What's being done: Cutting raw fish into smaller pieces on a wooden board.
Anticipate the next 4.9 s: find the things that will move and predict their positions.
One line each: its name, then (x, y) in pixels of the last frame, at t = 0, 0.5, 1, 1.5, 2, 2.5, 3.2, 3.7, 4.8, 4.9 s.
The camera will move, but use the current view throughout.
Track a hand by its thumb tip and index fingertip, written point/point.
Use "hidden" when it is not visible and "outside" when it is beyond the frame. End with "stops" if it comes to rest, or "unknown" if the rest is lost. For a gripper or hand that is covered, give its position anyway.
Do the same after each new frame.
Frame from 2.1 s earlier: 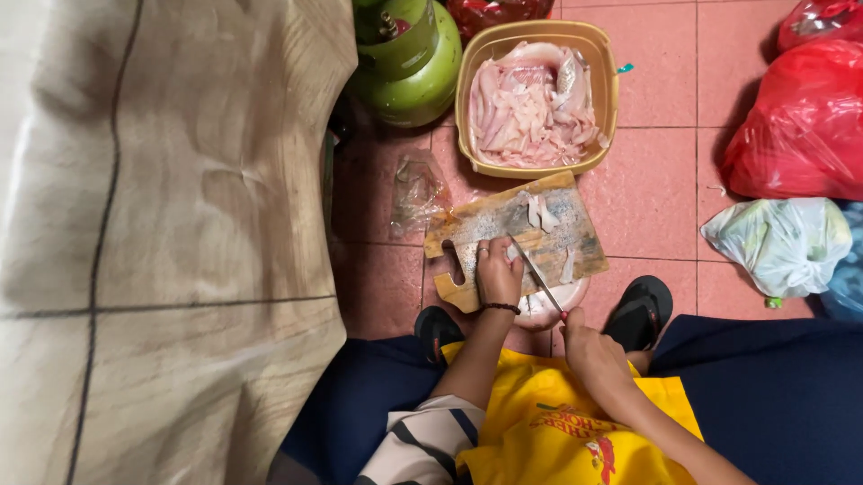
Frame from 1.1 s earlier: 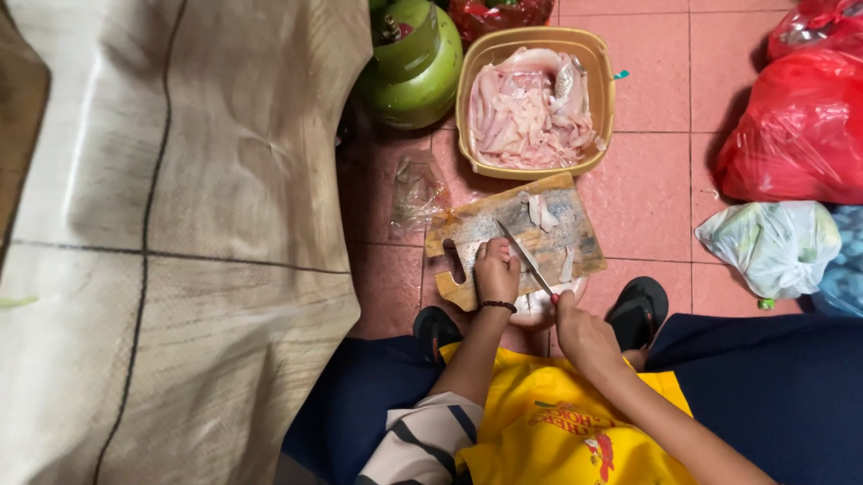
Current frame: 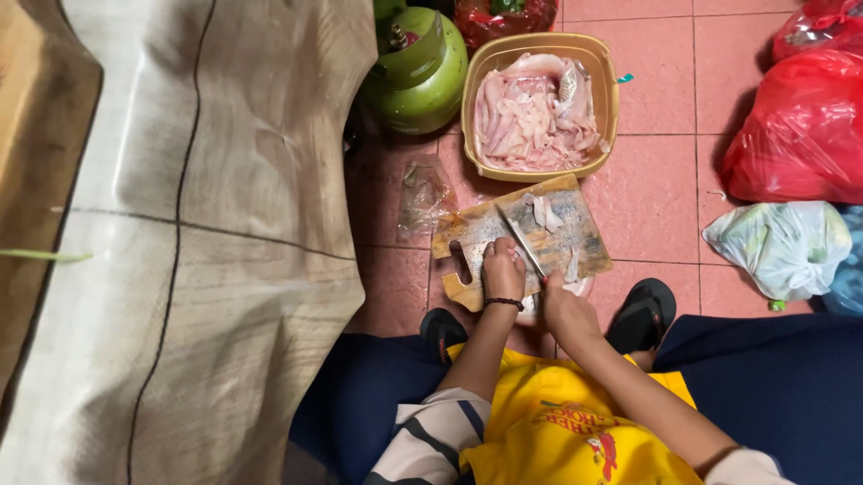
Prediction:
red-handled kitchen knife: (527, 251) (532, 263) (535, 262) (539, 264) (531, 278) (519, 281) (610, 255) (713, 183) (712, 195) (710, 196)
wooden cutting board: (522, 241) (522, 241) (522, 241) (522, 241) (522, 241) (522, 241) (522, 241) (538, 229) (550, 225) (557, 223)
small fish piece cut into strips: (495, 255) (494, 251) (496, 249) (495, 256) (495, 257) (497, 255) (529, 231) (558, 249) (571, 236) (558, 211)
left hand: (518, 263)/(513, 249) (521, 259)/(513, 247) (521, 258)/(515, 245) (518, 273)/(520, 263) (502, 258)/(500, 251) (498, 260)/(492, 256) (533, 229)/(529, 205) (533, 260)/(555, 238) (574, 241)/(577, 234) (566, 213)/(563, 214)
right hand: (547, 285)/(552, 291) (557, 285)/(552, 311) (555, 301)/(558, 305) (556, 299)/(563, 303) (534, 325)/(544, 325) (539, 331)/(543, 317) (644, 288)/(653, 288) (738, 220)/(751, 229) stops

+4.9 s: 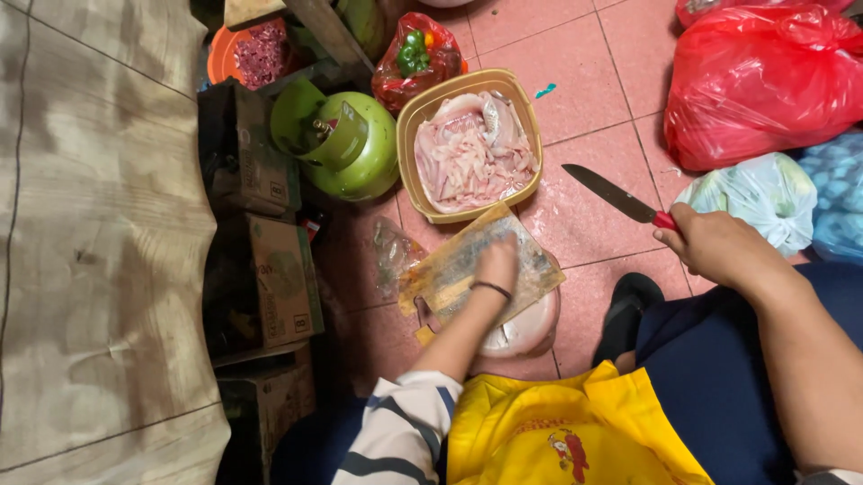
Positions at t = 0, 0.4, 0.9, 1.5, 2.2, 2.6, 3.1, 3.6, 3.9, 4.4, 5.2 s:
red-handled kitchen knife: (631, 206) (631, 212) (604, 231) (566, 281) (560, 279) (560, 258) (584, 260) (527, 292) (524, 287) (526, 282) (510, 300)
small fish piece cut into strips: (502, 245) (463, 216) hidden hidden hidden hidden hidden hidden hidden hidden hidden
large pale fish fillet: hidden (435, 163) (437, 163) (457, 168) (444, 183) (447, 176) (486, 286) (465, 302) (459, 306) stops
left hand: (509, 245)/(508, 246) (475, 236)/(476, 228) (456, 207)/(444, 191) (447, 164)/(447, 166) (424, 175)/(421, 183) (406, 177)/(423, 172) (465, 295)/(437, 278) (477, 304)/(437, 265) (471, 296)/(440, 267) (481, 296)/(476, 291) (500, 302)/(464, 273)
right hand: (661, 232)/(681, 233) (661, 236)/(680, 237) (642, 257)/(651, 248) (607, 296)/(609, 285) (604, 291)/(596, 281) (607, 274)/(597, 265) (620, 284)/(630, 277) (555, 328)/(562, 325) (553, 327)/(563, 325) (551, 327)/(566, 328) (537, 329)/(553, 336)

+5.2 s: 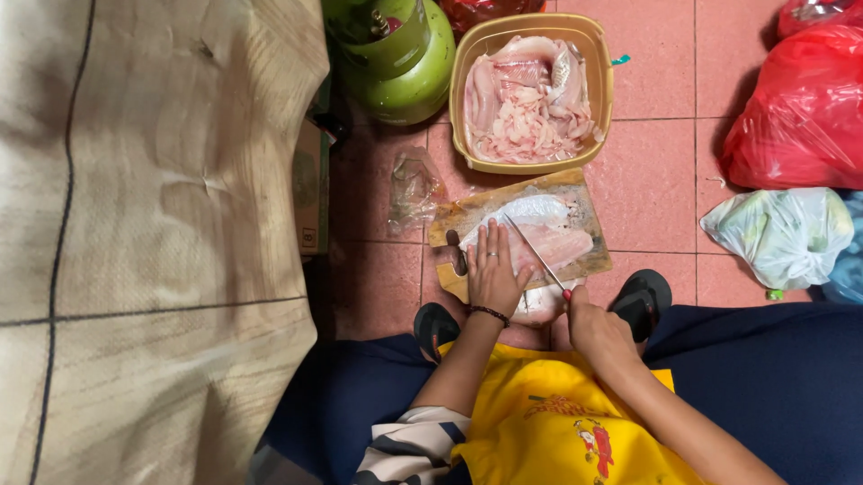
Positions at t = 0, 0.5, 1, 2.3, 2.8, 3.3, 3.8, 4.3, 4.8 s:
red-handled kitchen knife: (545, 265) (523, 238) (527, 243) (566, 304) (557, 298) (568, 300) (586, 284) (593, 274) (553, 254)
large pale fish fillet: (527, 240) (527, 240) (527, 240) (527, 240) (527, 240) (527, 240) (512, 266) (531, 230) (544, 217)
pale fish fillet half: hidden hidden hidden hidden (547, 225) (515, 116) stops
left hand: (532, 265)/(501, 228) (532, 267)/(503, 229) (531, 267)/(504, 228) (537, 228)/(516, 195) (549, 223)/(548, 209) (504, 216)/(525, 213) (503, 270)/(505, 250) (503, 224)/(496, 205) (536, 243)/(522, 214)
right hand: (569, 298)/(579, 310) (549, 269)/(552, 272) (551, 276)/(552, 283) (592, 349)/(598, 344) (586, 345)/(593, 347) (592, 349)/(600, 345) (604, 331)/(609, 323) (604, 321)/(610, 324) (573, 297)/(581, 298)

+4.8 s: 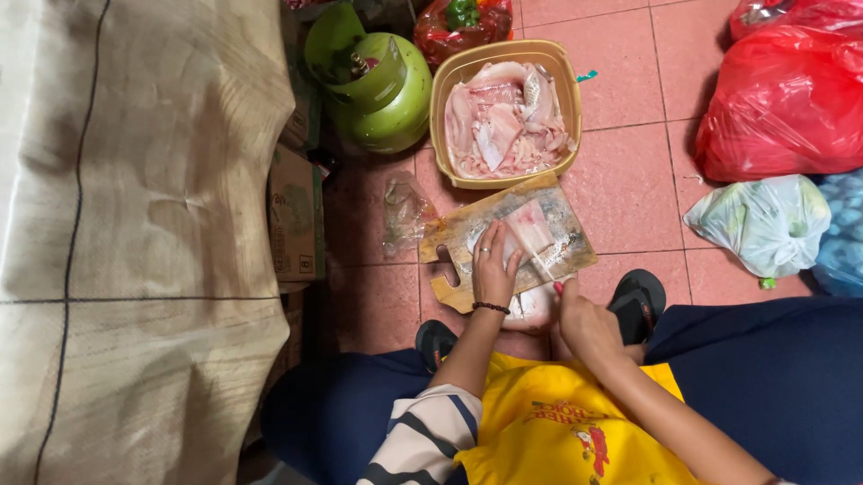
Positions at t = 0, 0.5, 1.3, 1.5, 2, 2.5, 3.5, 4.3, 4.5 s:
red-handled kitchen knife: (537, 260) (531, 258) (520, 243) (530, 255) (529, 252) (531, 245) (581, 280) (574, 278) (584, 268)
large pale fish fillet: (520, 233) (520, 233) (520, 233) (520, 233) (520, 233) (520, 233) (520, 233) (534, 246) (535, 242)
small whitish fish piece: hidden hidden hidden hidden (487, 244) (487, 240) (471, 259) stops
left hand: (521, 252)/(504, 226) (519, 253)/(507, 226) (520, 251)/(506, 224) (521, 252)/(506, 228) (520, 251)/(503, 223) (523, 250)/(505, 225) (481, 243)/(476, 224) (520, 211)/(513, 210) (534, 234)/(531, 209)
right hand: (559, 299)/(568, 299) (567, 308)/(567, 291) (556, 291)/(553, 270) (569, 308)/(567, 287) (564, 302)/(561, 279) (549, 278)/(559, 275) (610, 324)/(614, 313) (586, 314)/(589, 308) (594, 307)/(601, 302)

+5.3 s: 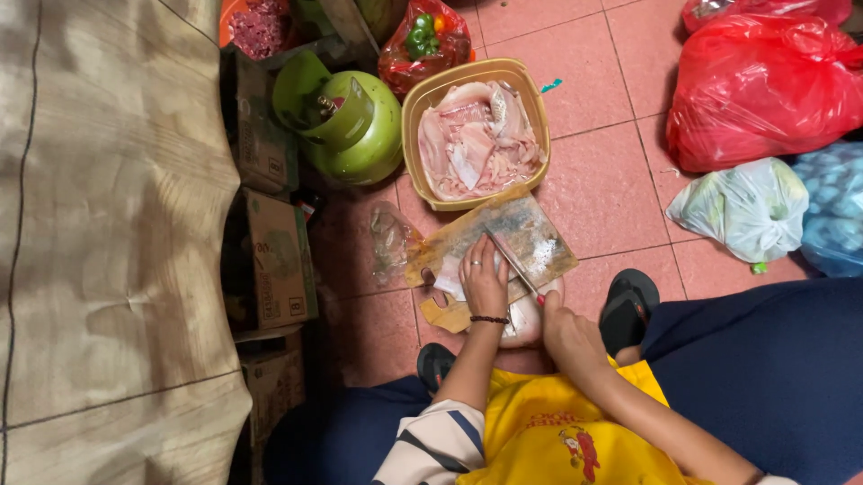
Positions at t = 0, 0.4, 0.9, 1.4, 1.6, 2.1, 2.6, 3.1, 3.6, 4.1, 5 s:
red-handled kitchen knife: (520, 272) (522, 271) (511, 248) (513, 266) (511, 262) (526, 247) (518, 269) (521, 255) (526, 275) (512, 258) (531, 270)
right hand: (554, 314)/(552, 306) (554, 310)/(554, 304) (535, 279)/(536, 277) (547, 309)/(543, 303) (545, 305)/(540, 300) (545, 288)/(555, 286) (552, 314)/(550, 304) (541, 295)/(552, 297) (546, 308)/(555, 309) (537, 292)/(539, 292) (553, 312)/(562, 304)

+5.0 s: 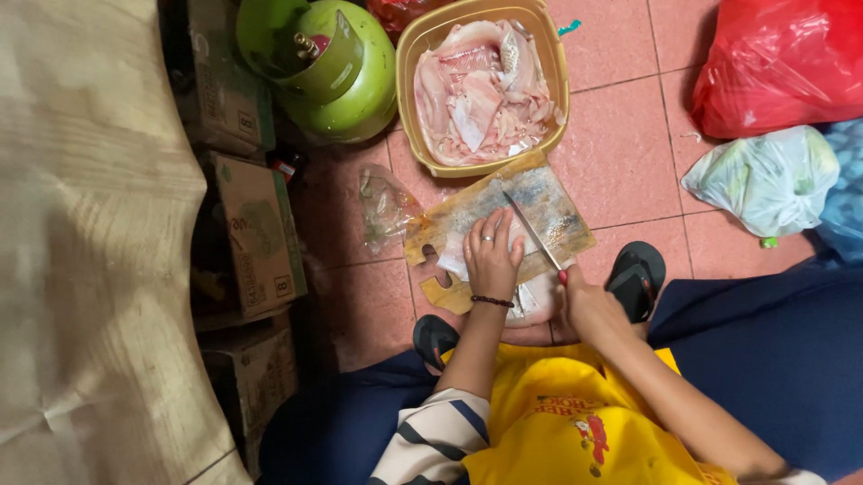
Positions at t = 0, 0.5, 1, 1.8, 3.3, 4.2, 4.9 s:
red-handled kitchen knife: (541, 244) (542, 247) (527, 234) (562, 256) (560, 248) (570, 238) (553, 244)
large pale fish fillet: (502, 234) (501, 235) (502, 236) (517, 237) (517, 237) (529, 224) (512, 223)
small clear plastic bag: (388, 206) (388, 206) (388, 206) (388, 206) (390, 203) (390, 235) (390, 235)
left hand: (522, 236)/(509, 210) (523, 237)/(513, 212) (522, 241)/(511, 213) (547, 221)/(551, 217) (345, 176)/(365, 183) (535, 223)/(508, 209) (537, 222)/(530, 209)
right hand: (562, 292)/(571, 282) (566, 292)/(574, 286) (550, 279)/(555, 278) (600, 293)/(598, 275) (582, 299)/(593, 285) (586, 285)/(587, 286) (581, 293)/(580, 282)

